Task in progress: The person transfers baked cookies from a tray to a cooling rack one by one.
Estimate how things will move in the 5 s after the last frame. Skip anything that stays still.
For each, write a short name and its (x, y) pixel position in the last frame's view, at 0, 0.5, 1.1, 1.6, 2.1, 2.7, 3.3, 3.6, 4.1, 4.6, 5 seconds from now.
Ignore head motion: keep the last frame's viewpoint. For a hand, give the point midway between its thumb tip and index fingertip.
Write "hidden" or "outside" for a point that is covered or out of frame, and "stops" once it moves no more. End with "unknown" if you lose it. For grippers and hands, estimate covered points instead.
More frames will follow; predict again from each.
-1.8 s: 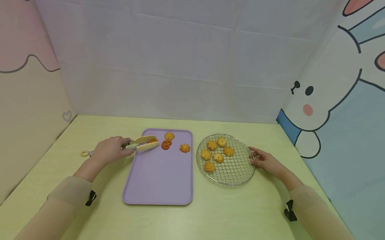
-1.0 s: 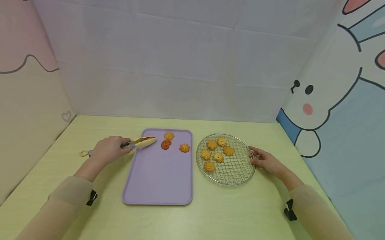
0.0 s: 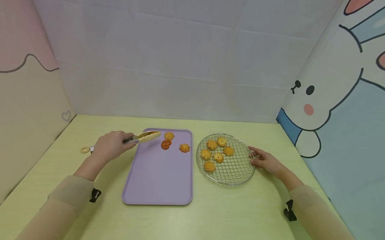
yellow-tipped metal tongs: (133, 139) (141, 135) (160, 133) (181, 134) (201, 137) (217, 142) (229, 147) (230, 150) (231, 153) (227, 150) (221, 146)
brown pretzel-shaped cookie: (152, 133) (161, 128) (181, 126) (200, 126) (219, 131) (235, 139) (241, 146) (242, 149) (241, 154) stops
left hand: (133, 141) (142, 137) (161, 135) (180, 135) (200, 138) (217, 144) (226, 151) (226, 154) (226, 158) (225, 152) (220, 147)

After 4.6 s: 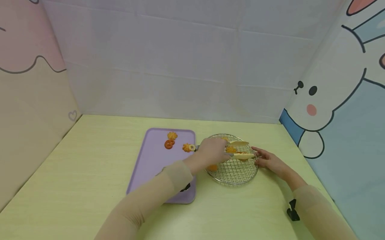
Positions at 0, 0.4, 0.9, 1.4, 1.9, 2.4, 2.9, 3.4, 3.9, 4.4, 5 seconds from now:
yellow-tipped metal tongs: (230, 149) (224, 146) (217, 145) (202, 139) (189, 133) (174, 131) (159, 134) (149, 141) (145, 145) stops
left hand: (227, 152) (222, 146) (216, 145) (202, 140) (189, 133) (173, 133) (159, 136) (150, 142) (146, 145) stops

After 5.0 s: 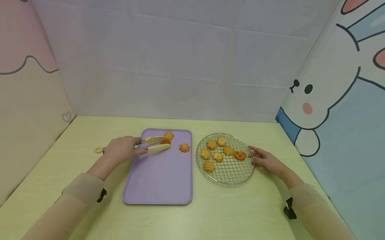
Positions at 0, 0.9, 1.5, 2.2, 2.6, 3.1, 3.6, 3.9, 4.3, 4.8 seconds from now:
yellow-tipped metal tongs: (141, 145) (141, 145) (143, 143) (155, 142) (169, 145) (189, 152) (200, 159) (203, 163) stops
dark brown pretzel-shaped cookie: (165, 143) (163, 141) (168, 138) (181, 136) (196, 139) (214, 150) (223, 160) (226, 165) (224, 167) (223, 169)
left hand: (143, 147) (143, 147) (147, 145) (158, 146) (172, 147) (190, 155) (202, 160) (205, 165) stops

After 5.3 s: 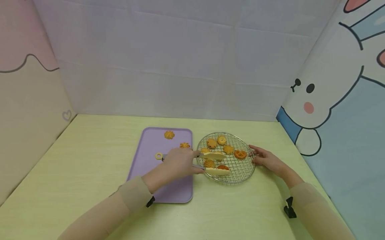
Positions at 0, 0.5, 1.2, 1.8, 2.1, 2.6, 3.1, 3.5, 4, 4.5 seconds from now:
yellow-tipped metal tongs: (200, 162) (193, 152) (175, 145) (164, 145) (162, 145) (162, 145) (162, 144) (162, 144) (158, 143) (158, 139)
golden flower-shaped cookie: (185, 145) (185, 145) (185, 145) (185, 145) (185, 145) (185, 145) (185, 145) (184, 144) (182, 141) (183, 136)
left hand: (202, 163) (195, 153) (178, 147) (166, 146) (164, 147) (164, 145) (164, 144) (163, 144) (161, 143) (161, 141)

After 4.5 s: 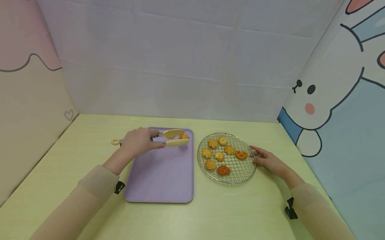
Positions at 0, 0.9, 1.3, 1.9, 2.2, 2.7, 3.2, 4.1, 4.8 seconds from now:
yellow-tipped metal tongs: (159, 139) (173, 137) (187, 142) (203, 152) (210, 154) (214, 157) (215, 158) (211, 146) (193, 133)
golden flower-shaped cookie: (184, 137) (200, 135) (214, 142) (230, 152) (234, 155) (235, 161) (235, 163) stops
left hand: (162, 141) (177, 139) (190, 144) (205, 152) (211, 155) (216, 158) (216, 160) (212, 146) (194, 133)

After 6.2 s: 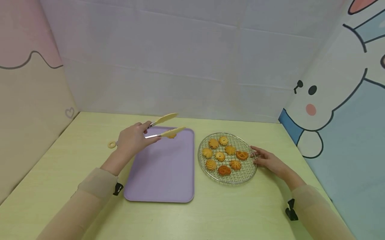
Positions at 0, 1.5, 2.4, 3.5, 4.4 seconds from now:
yellow-tipped metal tongs: (155, 131) (152, 137) (151, 137) (151, 134) (168, 132)
golden flower-shaped cookie: (171, 135) (171, 135) (172, 133) (174, 131) (193, 128)
left hand: (155, 133) (152, 136) (152, 136) (154, 134) (171, 135)

